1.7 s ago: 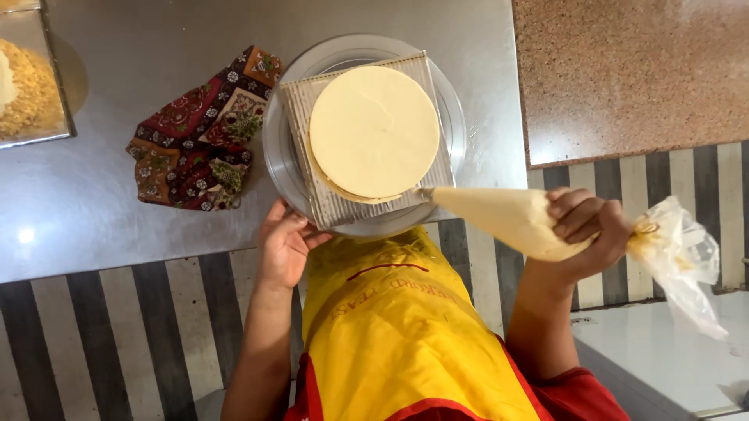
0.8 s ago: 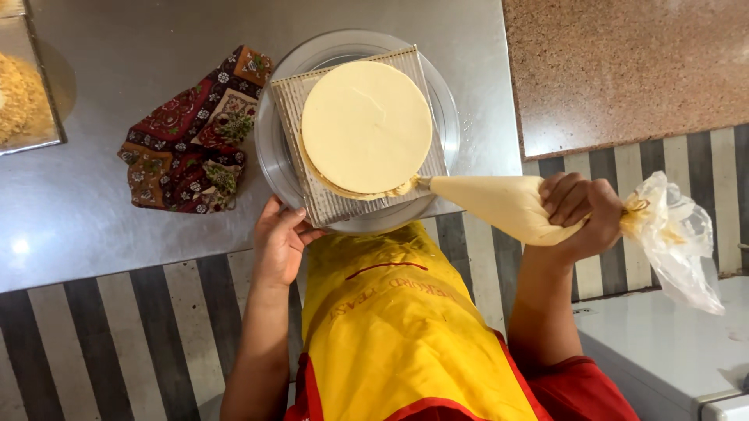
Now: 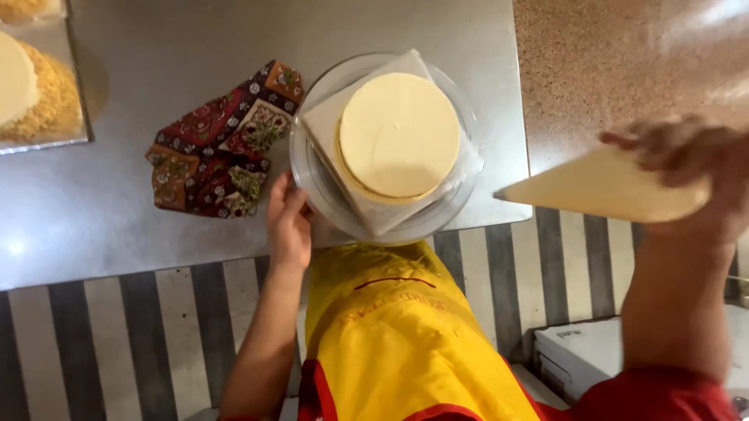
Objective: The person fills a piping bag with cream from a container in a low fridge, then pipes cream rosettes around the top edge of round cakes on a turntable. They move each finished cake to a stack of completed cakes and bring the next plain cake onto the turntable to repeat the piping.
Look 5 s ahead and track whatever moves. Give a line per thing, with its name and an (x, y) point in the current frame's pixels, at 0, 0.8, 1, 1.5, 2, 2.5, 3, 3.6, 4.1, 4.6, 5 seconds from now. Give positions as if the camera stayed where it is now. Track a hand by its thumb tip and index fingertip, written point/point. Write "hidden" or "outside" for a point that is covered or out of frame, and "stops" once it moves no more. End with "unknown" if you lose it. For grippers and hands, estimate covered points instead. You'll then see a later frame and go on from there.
piping bag of cream: (632, 185) (510, 128) (519, 135) (539, 134) (543, 156) (553, 156) (543, 162) (580, 154) (476, 151) (476, 137) (476, 137)
round cream cake on square board: (398, 138) (408, 135) (411, 134) (411, 139) (411, 147) (406, 149) (402, 145) (396, 136) (376, 143) (382, 213) (536, 225)
left hand: (301, 192)/(294, 170) (347, 225)/(333, 201) (329, 217)/(314, 195) (314, 217)/(304, 190) (323, 221)/(317, 193) (302, 224)/(294, 196) (299, 230)/(291, 202) (296, 218)/(297, 192) (353, 249)/(326, 234) (367, 292)/(354, 277) (516, 271)/(513, 232)
right hand: (734, 166)/(666, 182) (487, 72)/(482, 120) (502, 76)/(495, 120) (533, 69)/(530, 124) (532, 99)/(516, 135) (538, 107)/(526, 145) (527, 112)/(522, 150) (603, 109)/(579, 119) (490, 161)/(493, 136) (486, 252)/(479, 231) (613, 273)/(607, 246)

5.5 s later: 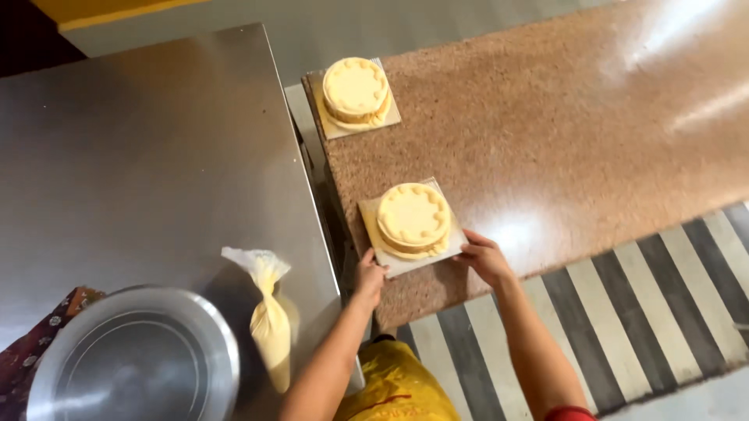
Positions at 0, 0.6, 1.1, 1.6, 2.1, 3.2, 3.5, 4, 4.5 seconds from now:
round cream cake on square board: (412, 220) (376, 160) (377, 159) (369, 170) stops
left hand: (387, 265)/(383, 246) (356, 215)/(343, 205) (361, 215)/(335, 210) (378, 351)/(385, 329) outside outside outside outside outside
right hand: (464, 245)/(459, 231) (420, 185)/(419, 176) (424, 190)/(429, 179) (439, 219)/(444, 205) (155, 384)/(142, 356) outside outside outside outside

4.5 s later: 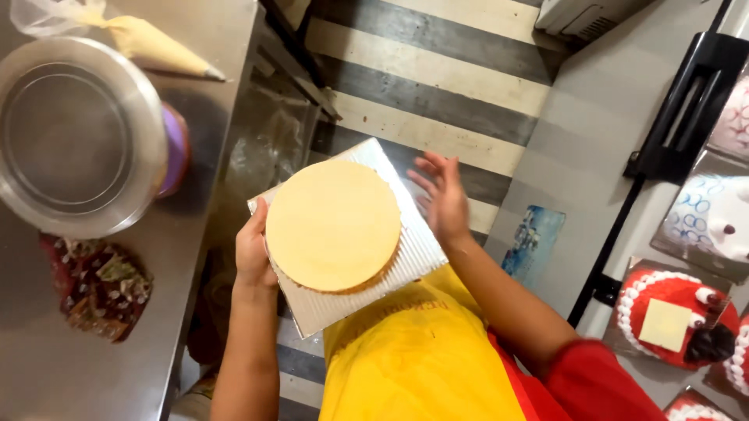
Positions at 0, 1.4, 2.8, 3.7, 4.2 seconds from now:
piping bag of cream: (140, 41) (140, 41) (221, 76) outside outside
round cream cake on square board: (334, 227) (32, 136) (10, 135) (89, 136) (91, 144)
left hand: (260, 199)/(297, 191) (136, 206)/(90, 202) (178, 117)/(112, 97) (144, 218)/(129, 221) (131, 235)/(126, 226)
right hand: (455, 163)/(421, 158) (165, 113)/(130, 79) outside/(158, 64) outside outside

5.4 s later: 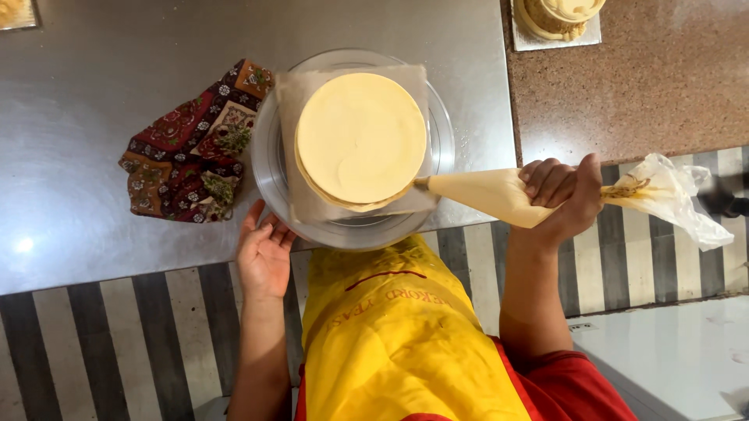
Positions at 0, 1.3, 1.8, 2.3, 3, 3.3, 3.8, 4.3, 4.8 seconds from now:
piping bag of cream: (538, 195) (519, 228) (560, 207) (568, 153) (416, 128) (440, 128) (459, 127) (459, 165) (468, 157)
round cream cake on square board: (360, 140) (358, 143) (357, 147) (371, 129) (375, 129) (376, 126) (379, 132) (377, 141) (371, 145)
left hand: (265, 227)/(262, 198) (290, 225)/(292, 202) (308, 227)/(300, 208) (292, 209)/(282, 178) (322, 228)/(304, 198) (298, 218)/(281, 185) (295, 220)/(285, 189) (288, 222)/(281, 186) (263, 221)/(253, 187)
right hand: (600, 162)/(570, 206) (572, 199)/(550, 234) (657, 200)/(652, 192) (684, 64)/(607, 144) (399, 52)/(406, 115) (426, 59)/(439, 130) (453, 57)/(463, 122) (457, 103)/(465, 166) (466, 100)/(468, 163)

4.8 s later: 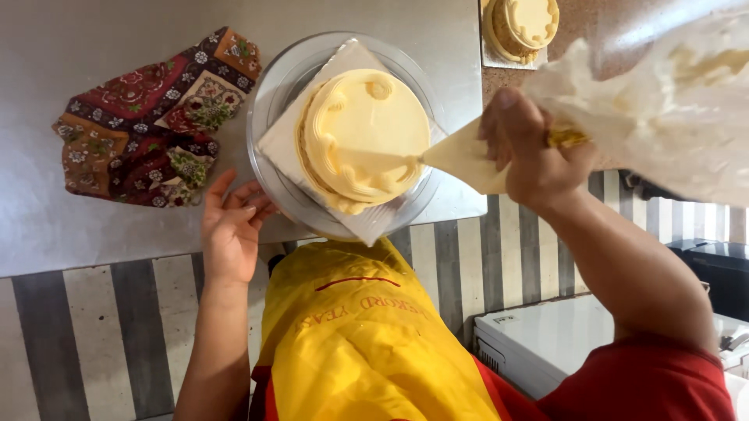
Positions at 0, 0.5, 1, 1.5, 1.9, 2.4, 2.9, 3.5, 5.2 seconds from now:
piping bag of cream: (515, 150) (512, 152) (544, 138) (439, 131) stops
round cream cake on square board: (365, 138) (360, 132) (359, 121) (373, 134) (368, 161) (490, 231) (537, 146) (527, 107) hidden
left hand: (248, 209)/(233, 171) (255, 213)/(240, 178) (241, 195)/(250, 170) (305, 226)/(272, 201) (302, 232)/(292, 219) (433, 272)/(433, 237) (495, 183)/(489, 163) (489, 153)/(487, 142) (70, 140)/(86, 115)
right hand: (521, 98)/(508, 157) (511, 106)/(504, 153) (569, 93)/(550, 113) (455, 147)/(461, 123) (431, 219)/(430, 202) (528, 279)/(526, 260) (565, 181)/(557, 172) (547, 144)/(543, 135) (469, 36)/(454, 28)

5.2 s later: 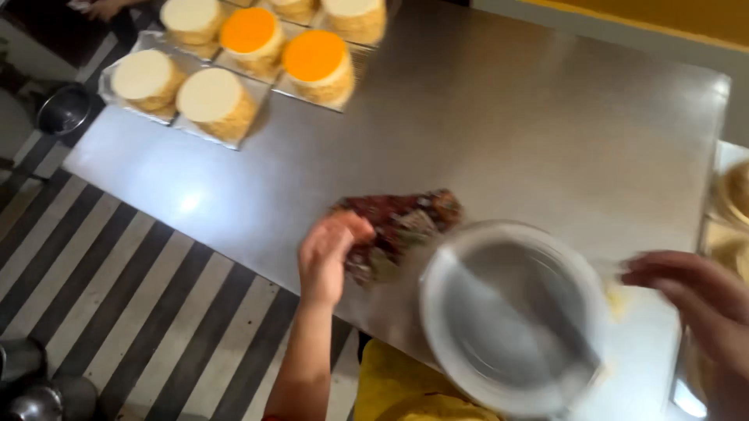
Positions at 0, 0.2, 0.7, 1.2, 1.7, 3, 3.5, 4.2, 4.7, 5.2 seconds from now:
piping bag of cream: (613, 298) (613, 298) (613, 298) (613, 298) (613, 298) (613, 298) (613, 298) (571, 332) outside outside
round cream cake on square board: (217, 103) (217, 103) (226, 106) (219, 140) (172, 228) (417, 324) (494, 320) (504, 314) stops
left hand: (348, 245)/(361, 234) (243, 182)/(236, 176) (198, 137)/(187, 122) (198, 185)/(202, 176) (179, 311)/(149, 290) (309, 352)/(332, 334) (416, 354)/(419, 303) (428, 357)/(421, 309) outside (462, 419)/(465, 376)
right hand: (665, 291)/(649, 277) (399, 210)/(391, 194) (253, 159)/(268, 145) (271, 164)/(270, 160) (247, 283)/(245, 252) outside/(471, 388) (513, 405)/(541, 366) (587, 318)/(599, 331) outside outside

